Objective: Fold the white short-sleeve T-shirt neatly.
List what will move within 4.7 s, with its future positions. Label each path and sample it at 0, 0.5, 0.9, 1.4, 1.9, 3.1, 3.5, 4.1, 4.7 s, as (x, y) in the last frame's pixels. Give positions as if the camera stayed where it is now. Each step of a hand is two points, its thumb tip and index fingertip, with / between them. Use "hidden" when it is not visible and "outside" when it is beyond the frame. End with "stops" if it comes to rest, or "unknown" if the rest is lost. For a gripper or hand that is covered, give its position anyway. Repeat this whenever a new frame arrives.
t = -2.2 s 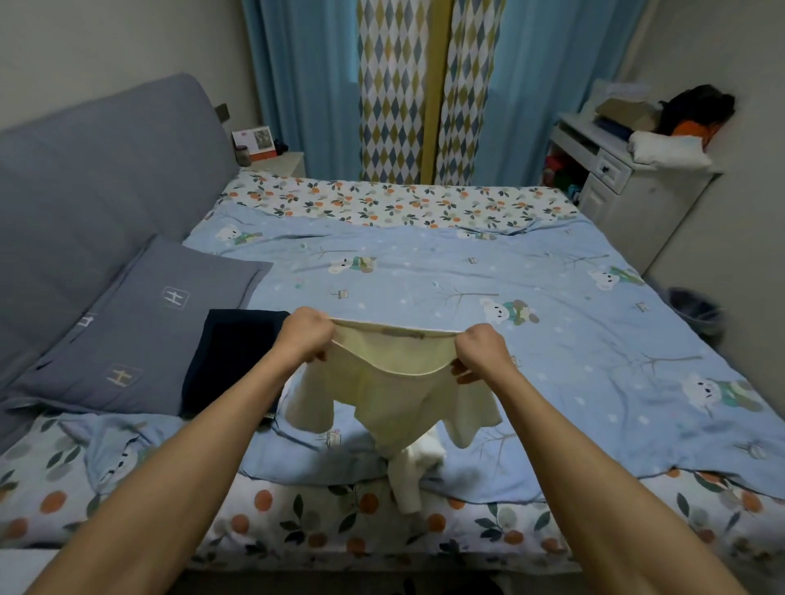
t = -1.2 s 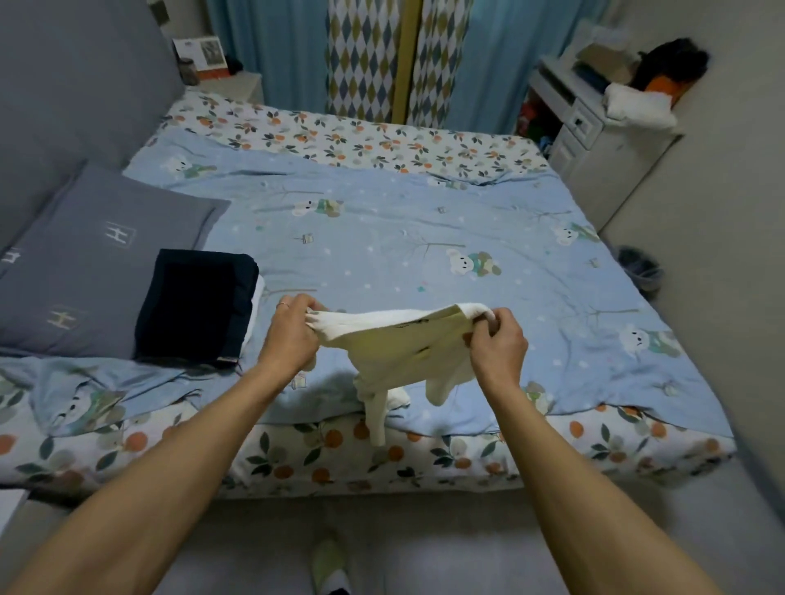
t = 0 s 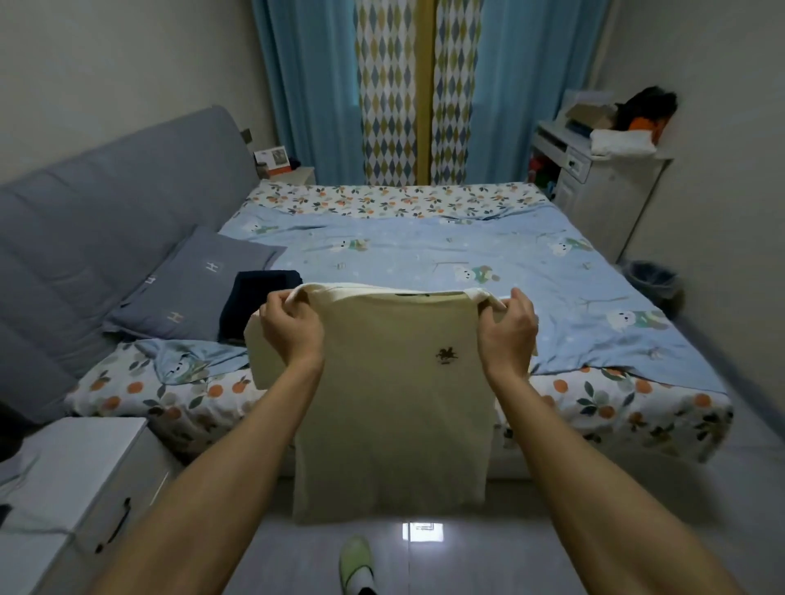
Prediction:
white short-sleeve T-shirt: (392, 399) (391, 392) (394, 353) (382, 301) (393, 327) (403, 339) (409, 342) (423, 327) (423, 329)
left hand: (296, 305)/(304, 300) (299, 324)/(305, 322) (310, 284)/(314, 284) (338, 247)/(338, 249) (360, 275)/(359, 282) (416, 303)/(422, 294) (422, 312)/(430, 299) (448, 309)/(452, 302) (461, 314)/(460, 312)
right hand: (491, 302)/(494, 308) (478, 324)/(488, 335) (455, 282)/(467, 290) (428, 244)/(437, 255) (428, 278)/(436, 289) (427, 301)/(434, 304) (458, 316)/(459, 316) (466, 312)/(470, 314) (472, 326)/(473, 327)

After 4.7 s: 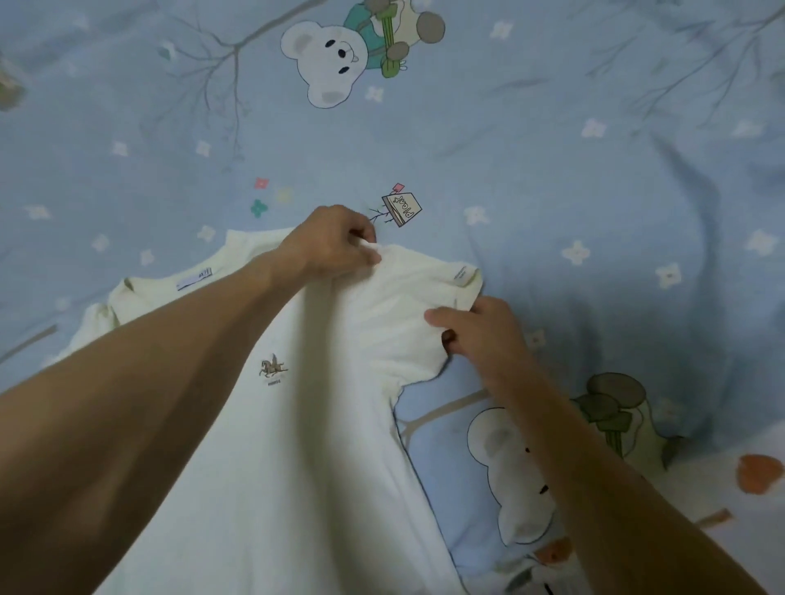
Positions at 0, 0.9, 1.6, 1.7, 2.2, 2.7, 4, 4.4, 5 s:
white short-sleeve T-shirt: (276, 429) (220, 475) (239, 486) (241, 489) (236, 471) (224, 449) (210, 483) (208, 485) (185, 497)
left hand: (373, 254)/(370, 247) (223, 348)/(295, 339) (246, 403)/(233, 401) (261, 391)/(250, 388) (281, 380)/(256, 402) (282, 369)/(239, 393) (48, 488)/(64, 504) (55, 436)/(64, 442) (19, 481)/(24, 471)
right hand: (422, 312)/(426, 309) (364, 386)/(362, 350) (438, 414)/(434, 412) (420, 390)/(411, 389) (298, 286)/(264, 242) (264, 266)/(284, 259) (132, 431)/(142, 429) (131, 443)/(139, 423) (112, 443)/(123, 438)

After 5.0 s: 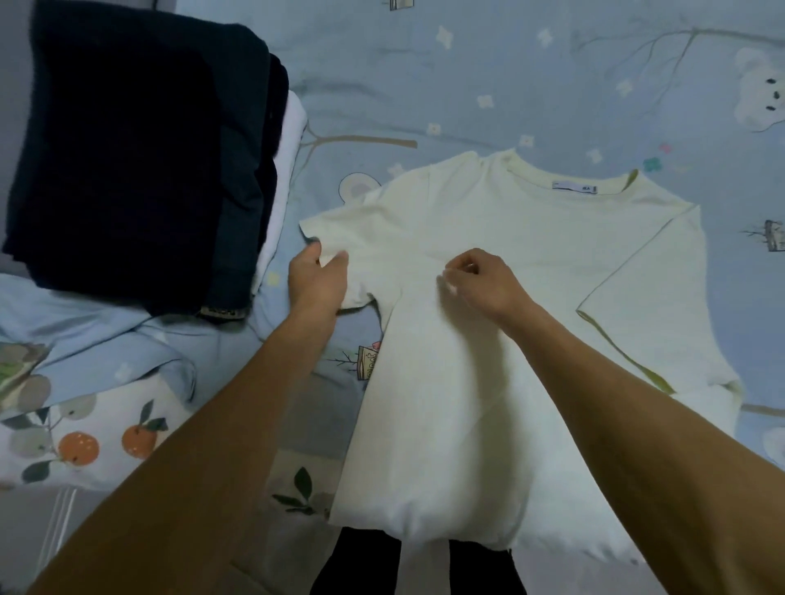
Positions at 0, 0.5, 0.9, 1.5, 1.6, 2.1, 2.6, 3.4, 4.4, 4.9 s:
white short-sleeve T-shirt: (521, 356) (549, 359) (553, 362) (551, 360) (547, 361) (549, 357) (558, 347) (545, 359) (563, 388) (612, 523)
left hand: (345, 254)/(345, 248) (400, 313)/(402, 301) (373, 323)/(378, 317) (465, 213)/(496, 201) (464, 208)/(489, 201) (440, 194)/(447, 173) (472, 263)/(464, 219) (461, 234)/(450, 191) (359, 553)/(348, 546) outside
right hand: (448, 274)/(447, 275) (509, 292)/(508, 296) (511, 310)/(533, 304) (498, 274)/(503, 262) (504, 278)/(508, 279) (531, 264)/(530, 266) (486, 296)/(505, 266) (491, 293)/(521, 258) (474, 542)/(474, 481) outside

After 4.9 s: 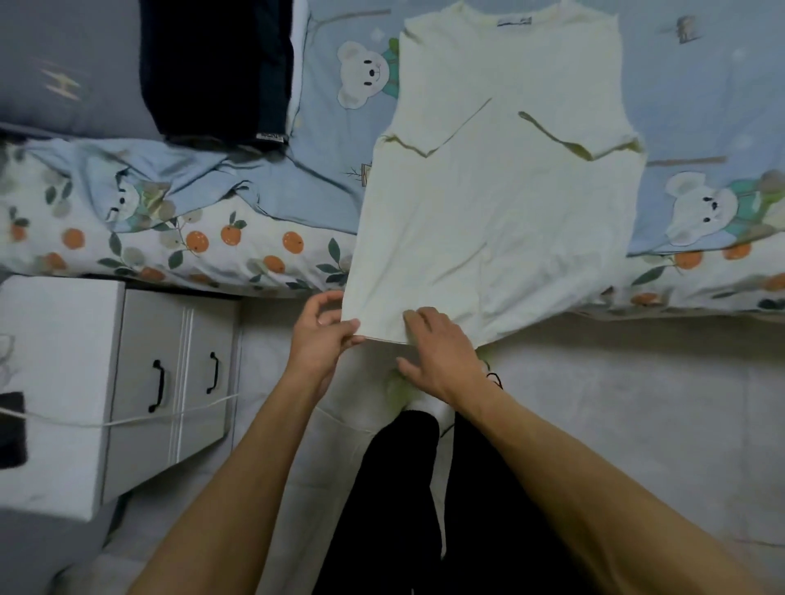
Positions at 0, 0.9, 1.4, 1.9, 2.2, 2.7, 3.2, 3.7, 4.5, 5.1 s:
white short-sleeve T-shirt: (497, 178) (548, 111) (575, 47) (556, 11) (548, 17) (505, 40) (477, 92) (492, 86) (516, 80) (533, 72)
left hand: (355, 322)/(345, 296) (378, 207)/(393, 180) (418, 38)/(413, 45) outside outside outside outside (457, 44)/(448, 23) (533, 62)/(526, 28) (564, 128)/(540, 100)
right hand: (400, 360)/(409, 320) (486, 216)/(481, 221) (479, 112)/(494, 111) (546, 71)/(540, 73) (558, 99)/(553, 88) outside outside/(507, 11) (504, 81)/(514, 55) (625, 66)/(616, 89) (639, 149)/(640, 145)

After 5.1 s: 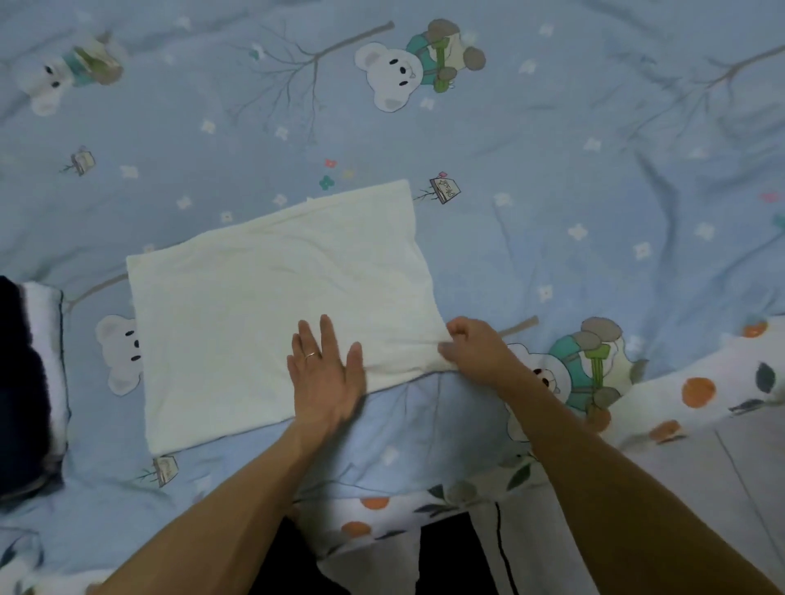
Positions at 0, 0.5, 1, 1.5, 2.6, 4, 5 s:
white short-sleeve T-shirt: (288, 313) (295, 321) (293, 314) (242, 387) (301, 444) (299, 469) (211, 477)
left hand: (355, 346)/(322, 318) (367, 398)/(337, 361) (255, 432)/(242, 375) (139, 476)/(148, 476) (282, 401)/(265, 364) (358, 355)/(373, 340) (147, 446)/(155, 420)
right hand: (442, 344)/(440, 342) (459, 352)/(466, 338) (400, 395)/(381, 348) (389, 390)/(382, 391) (321, 399)/(319, 354) (376, 470)/(396, 433) (162, 509)/(189, 528)

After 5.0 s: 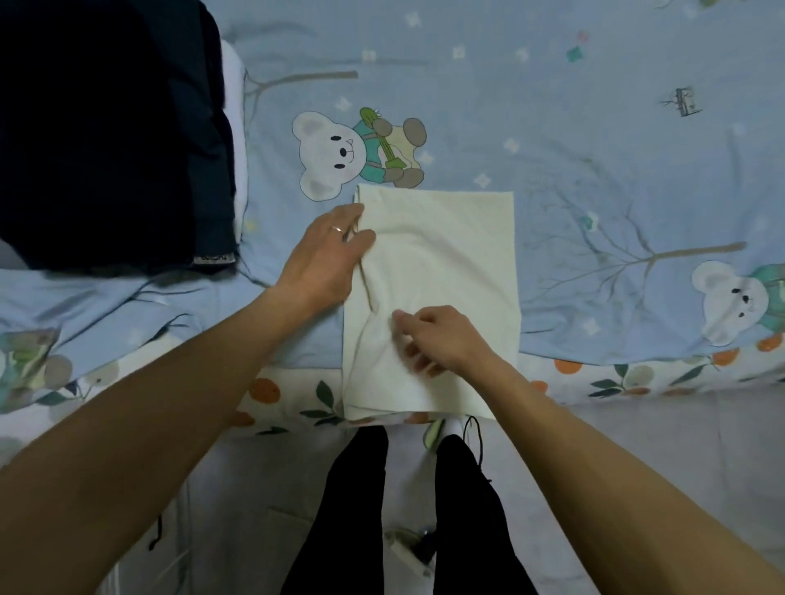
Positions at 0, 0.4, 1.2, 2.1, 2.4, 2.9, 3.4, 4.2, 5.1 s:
white short-sleeve T-shirt: (432, 301) (433, 302) (432, 302) (442, 257) (441, 253) (439, 251) (435, 248) (440, 248) (330, 378)
left hand: (346, 259)/(364, 235) (351, 323)/(380, 311) (320, 400)/(357, 360) (370, 332)/(372, 313) (397, 274)/(385, 255) (360, 226)/(372, 244) (458, 253)/(450, 217) (393, 283)/(373, 274) (226, 396)/(241, 371)
right hand: (395, 313)/(404, 341) (488, 339)/(477, 326) (515, 359)/(478, 328) (494, 269)/(497, 286) (485, 256)/(494, 252) (507, 219)/(518, 247) (471, 251)/(467, 224) (490, 246)/(483, 257) (398, 343)/(402, 332)

